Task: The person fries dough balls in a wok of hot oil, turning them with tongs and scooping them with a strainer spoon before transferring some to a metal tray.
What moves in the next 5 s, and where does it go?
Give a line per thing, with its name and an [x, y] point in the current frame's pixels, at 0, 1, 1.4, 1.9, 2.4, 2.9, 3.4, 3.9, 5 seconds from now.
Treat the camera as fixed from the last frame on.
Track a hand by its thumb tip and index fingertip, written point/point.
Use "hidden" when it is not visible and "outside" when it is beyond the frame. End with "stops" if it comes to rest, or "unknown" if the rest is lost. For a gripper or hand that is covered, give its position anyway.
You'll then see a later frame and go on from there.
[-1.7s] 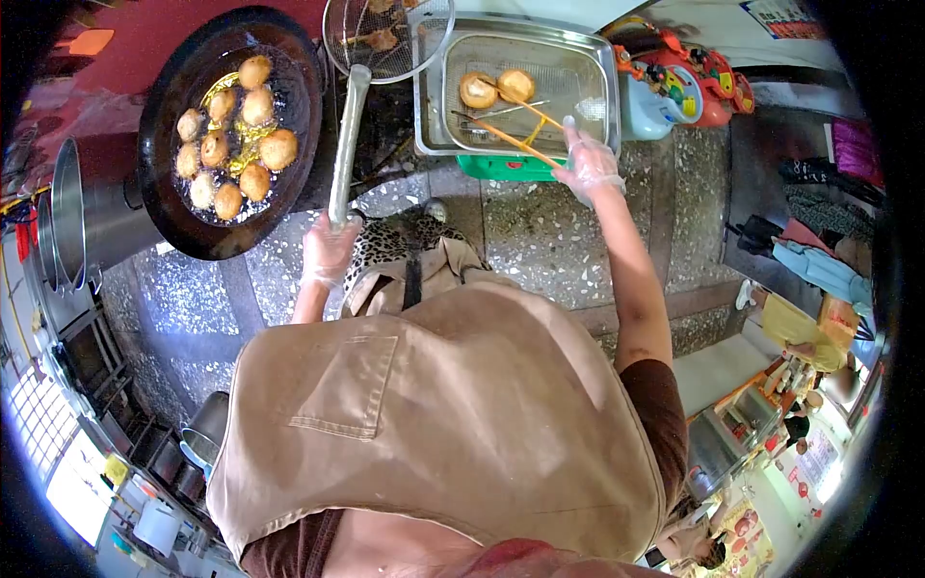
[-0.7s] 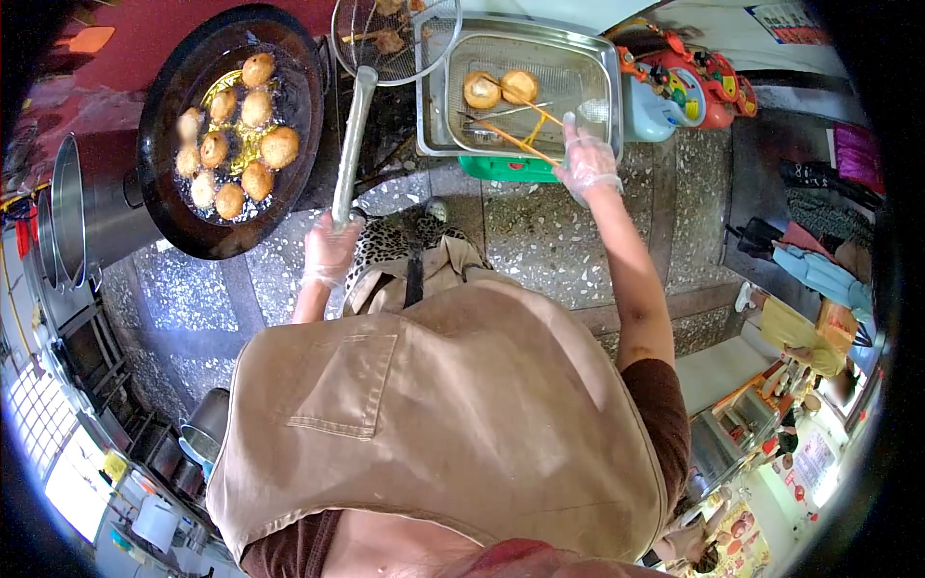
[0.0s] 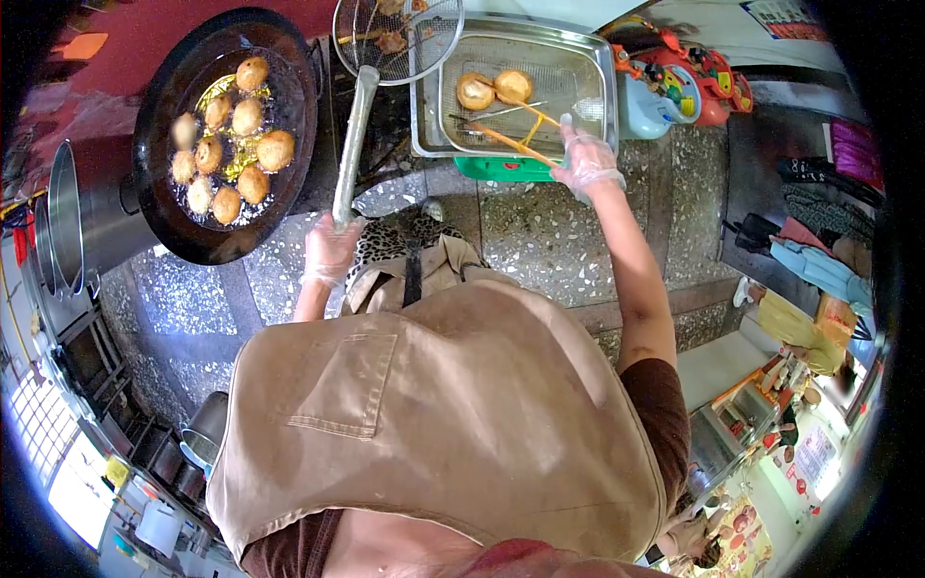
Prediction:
wire mesh strainer spoon: [387, 52] [389, 54] [392, 53] [398, 53] [506, 98] [408, 208] [209, 284] [142, 305] [128, 255]
bamboo tongs: [526, 134] [531, 134] [527, 135] [527, 132] [536, 98] [355, 243] [206, 306] [153, 336] [142, 292]
left hand: [360, 222]/[344, 228] [359, 222]/[345, 228] [359, 223]/[345, 227] [364, 227]/[348, 234] [420, 222]/[406, 232] [309, 306]/[301, 307] [212, 357]/[231, 357] [170, 361]/[176, 366] [160, 333]/[166, 342]
right hand: [559, 172]/[570, 118] [560, 179]/[575, 126] [548, 180]/[572, 136] [547, 182]/[571, 139] [493, 164]/[561, 149] [320, 290]/[393, 281] [219, 330]/[229, 326] [242, 419]/[190, 409] [113, 449]/[72, 404]

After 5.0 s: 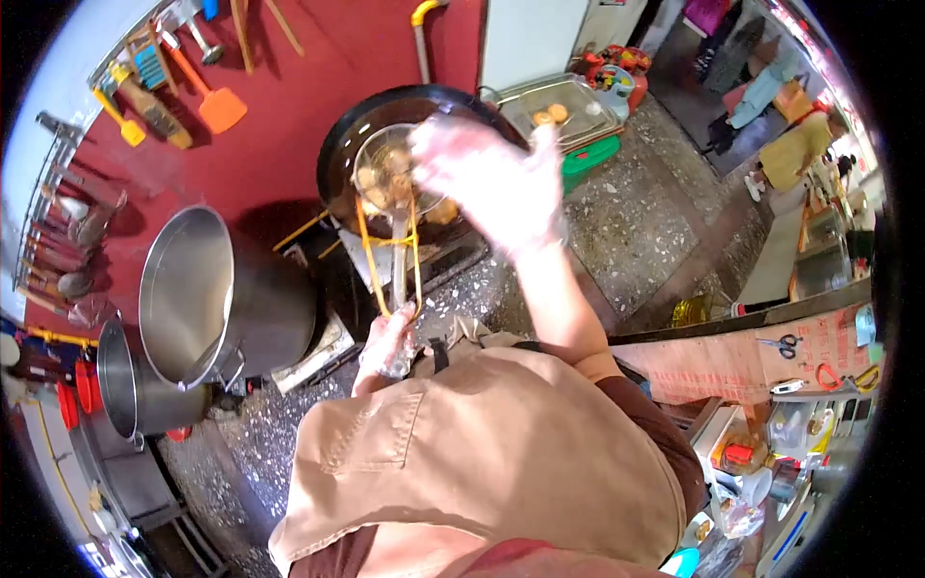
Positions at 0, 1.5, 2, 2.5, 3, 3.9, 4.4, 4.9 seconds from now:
wire mesh strainer spoon: [395, 185] [437, 174] [432, 174] [434, 172] [433, 172] [437, 173] [431, 167] [425, 163]
bamboo tongs: [390, 249] [416, 236] [408, 238] [413, 235] [412, 232] [415, 234] [411, 231] [406, 239]
left hand: [409, 306]/[410, 329] [412, 296]/[409, 310] [410, 298]/[407, 310] [411, 298]/[407, 310] [413, 298]/[408, 309] [411, 293]/[408, 304] [411, 295]/[407, 304] [413, 286]/[413, 303]
right hand: [548, 121]/[447, 123] [322, 490]/[277, 471] [323, 485]/[278, 461] [323, 485]/[282, 462] [327, 484]/[286, 459] [327, 475]/[288, 449] [323, 478]/[287, 454] [336, 427]/[307, 397]

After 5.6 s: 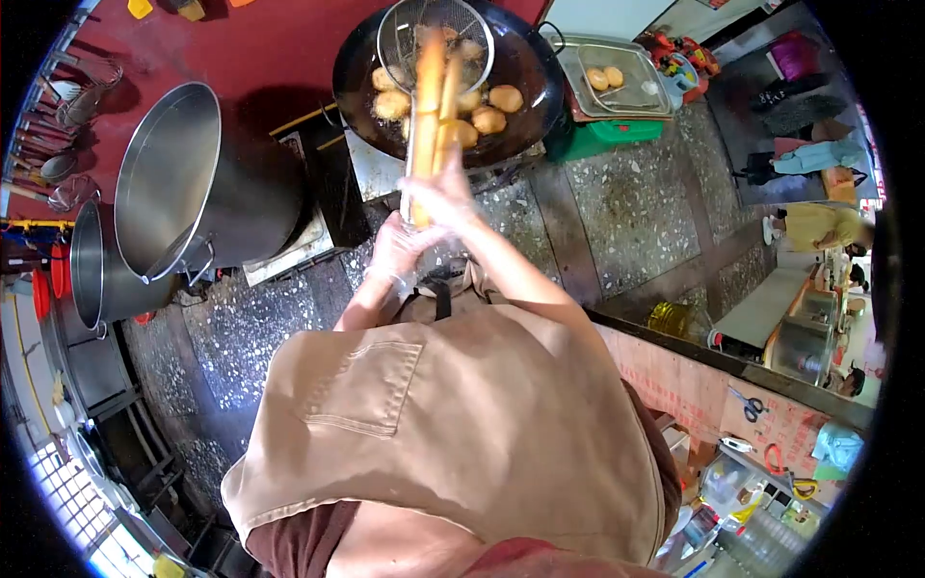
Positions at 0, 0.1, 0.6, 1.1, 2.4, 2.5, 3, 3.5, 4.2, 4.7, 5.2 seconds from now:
wire mesh strainer spoon: [432, 61] [420, 77] [319, 87] [320, 85] [333, 86] [331, 86] [333, 92] [316, 88] [301, 84] [309, 88] [316, 67]
bamboo tongs: [432, 130] [484, 117] [525, 165] [461, 151] [443, 146] [442, 144] [445, 145] [452, 143] [415, 136] [399, 134] [415, 124]
golden fried dough ball: hidden hidden [391, 104] [391, 104] [391, 104] [391, 104] [391, 104] [391, 104] [391, 104] [372, 109] [384, 106]
left hand: [436, 224]/[420, 212] [432, 232]/[415, 230] [349, 238]/[339, 238] [356, 242]/[350, 242] [363, 246]/[357, 245] [360, 244]/[354, 244] [356, 245]/[349, 243] [347, 240]/[340, 240] [310, 235]/[307, 236] [311, 235]/[307, 236] [334, 216]/[328, 217]
right hand: [403, 182]/[442, 140] [455, 169]/[472, 139] [534, 204]/[532, 201] [462, 171]/[470, 176] [465, 175]/[478, 169] [465, 178]/[479, 171] [467, 179]/[482, 173] [485, 177]/[495, 169] [419, 153]/[437, 152] [411, 174]/[432, 168] [434, 163]/[449, 158]

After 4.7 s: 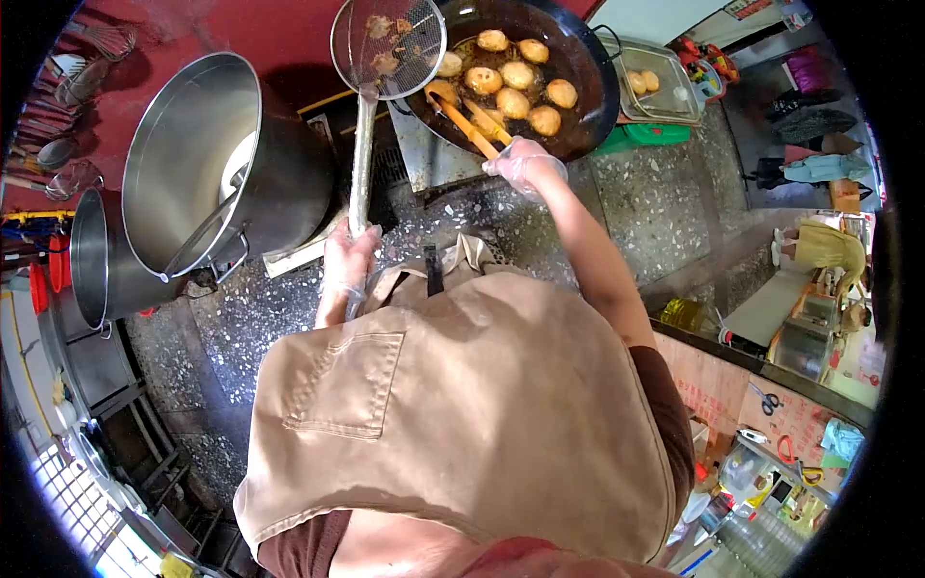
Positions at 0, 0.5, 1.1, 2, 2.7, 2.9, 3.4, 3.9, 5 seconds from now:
wire mesh strainer spoon: [382, 64] [390, 42] [426, 63] [429, 74] [432, 78] [431, 79] [415, 61] stops
bamboo tongs: [474, 126] [486, 115] [503, 121] [533, 139] [531, 146] [527, 136] [508, 135] [509, 133] [604, 115]
pale fried dough ball: [488, 124] [488, 124] [488, 124] [502, 123] [511, 126] [516, 120] [524, 108] stops
golden fried dough ball: [441, 95] [453, 93] [472, 97] [485, 99] [485, 99] [485, 99] [482, 105] [480, 108] [463, 97]
left hand: [378, 230]/[371, 230] [408, 209]/[399, 210] [446, 213]/[436, 215] [411, 217]/[398, 224] [412, 220]/[397, 224] [413, 221]/[397, 224] [417, 212]/[408, 220] [424, 188]/[419, 204] [414, 190]/[415, 210]
right hand: [488, 169]/[505, 164] [507, 159]/[518, 154] [533, 159]/[540, 146] [562, 178]/[574, 154] [562, 190]/[575, 157] [556, 183]/[573, 147] [536, 175]/[550, 154] [535, 175]/[550, 149] [612, 152]/[633, 148]

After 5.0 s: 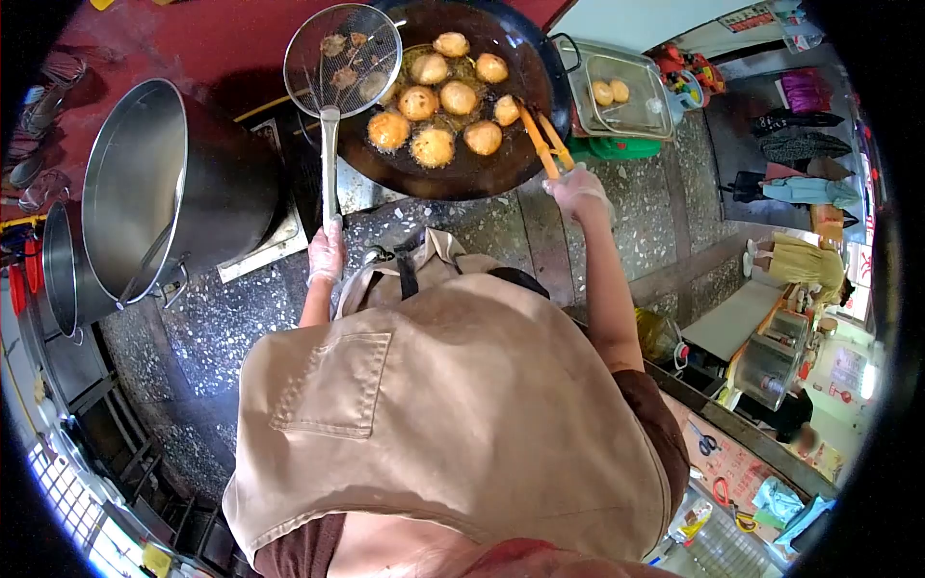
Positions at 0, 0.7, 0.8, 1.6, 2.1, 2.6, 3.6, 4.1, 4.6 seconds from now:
wire mesh strainer spoon: [340, 78] [340, 84] [339, 85] [341, 85] [341, 82] [343, 82] [340, 84] [340, 84] [348, 95]
bamboo tongs: [545, 140] [551, 154] [541, 162] [538, 169] [515, 139] [479, 117] [504, 138] [493, 188] [446, 182]
golden fried dough ball: [458, 97] [458, 97] [458, 97] [458, 97] [458, 97] [464, 72] [452, 76] [423, 149] [399, 149]
left hand: [337, 219]/[340, 238] [334, 222]/[336, 238] [333, 222]/[335, 237] [333, 221]/[335, 238] [332, 221]/[334, 238] [331, 222]/[332, 242] [335, 224]/[333, 241] [333, 223]/[336, 239] [325, 234]/[328, 251]
right hand: [548, 184]/[576, 177] [559, 205]/[597, 176] [555, 217]/[594, 179] [550, 209]/[571, 208] [525, 184]/[567, 152] [470, 130]/[479, 138] [514, 167]/[516, 169] [523, 233]/[521, 207] [487, 225]/[497, 174]

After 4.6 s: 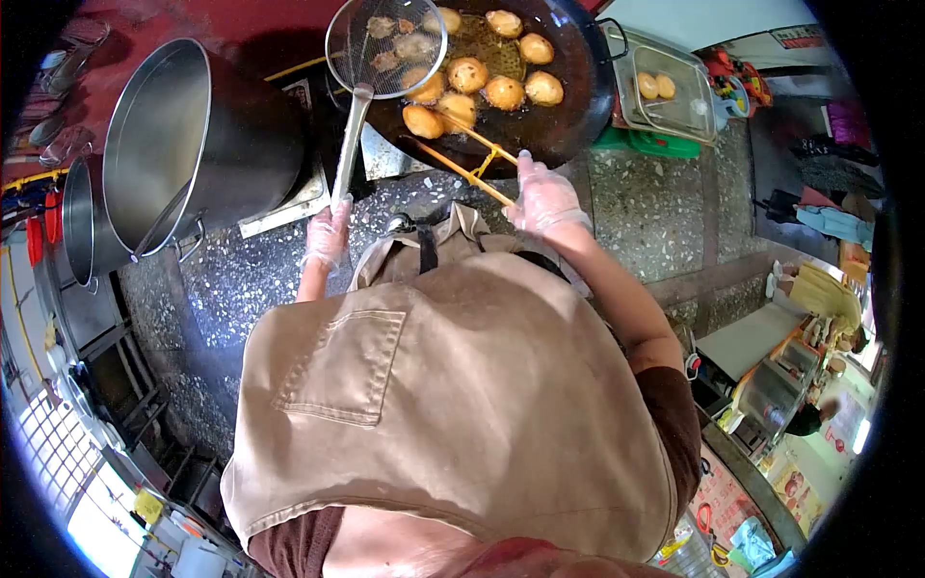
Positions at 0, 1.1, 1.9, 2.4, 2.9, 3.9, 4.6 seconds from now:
wire mesh strainer spoon: [380, 61] [401, 81] stops
bamboo tongs: [474, 158] [509, 147] [528, 78] [549, 95] [541, 147] [526, 157] [516, 161]
dark-speckled fried dough ball: [467, 74] [467, 74] [498, 42] [507, 39] [489, 123] [484, 137] [486, 135]
left hand: [345, 199]/[347, 217] [325, 203]/[310, 222] [327, 201]/[308, 219] [323, 202]/[310, 221] stops
right hand: [513, 208]/[529, 156] [528, 206]/[553, 178] [530, 96]/[537, 95] [567, 122]/[568, 122] [579, 190]/[582, 148] [552, 202]/[567, 179] [543, 206]/[560, 181]

